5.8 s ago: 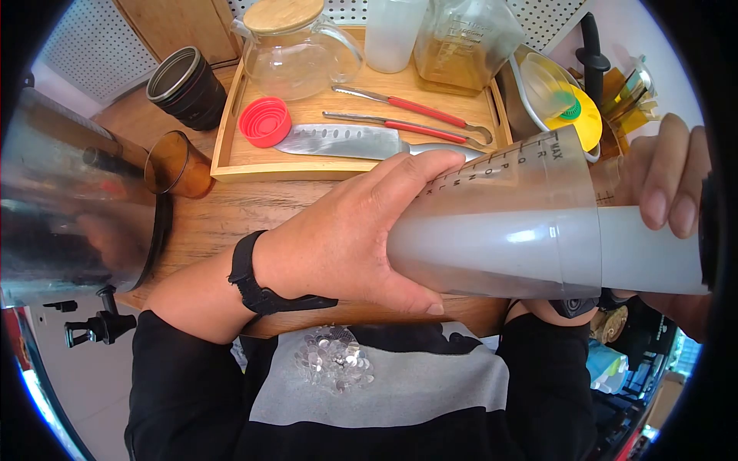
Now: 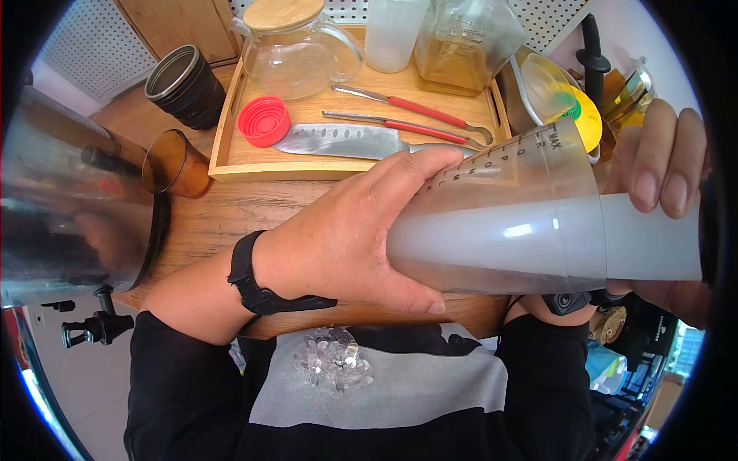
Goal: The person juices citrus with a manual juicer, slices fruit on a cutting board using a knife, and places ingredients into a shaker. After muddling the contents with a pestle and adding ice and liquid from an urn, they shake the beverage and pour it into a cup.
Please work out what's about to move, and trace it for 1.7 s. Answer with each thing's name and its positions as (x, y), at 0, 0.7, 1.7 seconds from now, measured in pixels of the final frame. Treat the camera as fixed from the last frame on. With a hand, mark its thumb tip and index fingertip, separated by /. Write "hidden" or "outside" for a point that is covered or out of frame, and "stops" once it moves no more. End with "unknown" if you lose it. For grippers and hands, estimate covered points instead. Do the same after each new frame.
right hand: (675, 219)/(667, 220) (679, 157)/(676, 138) (647, 323)/(653, 261)

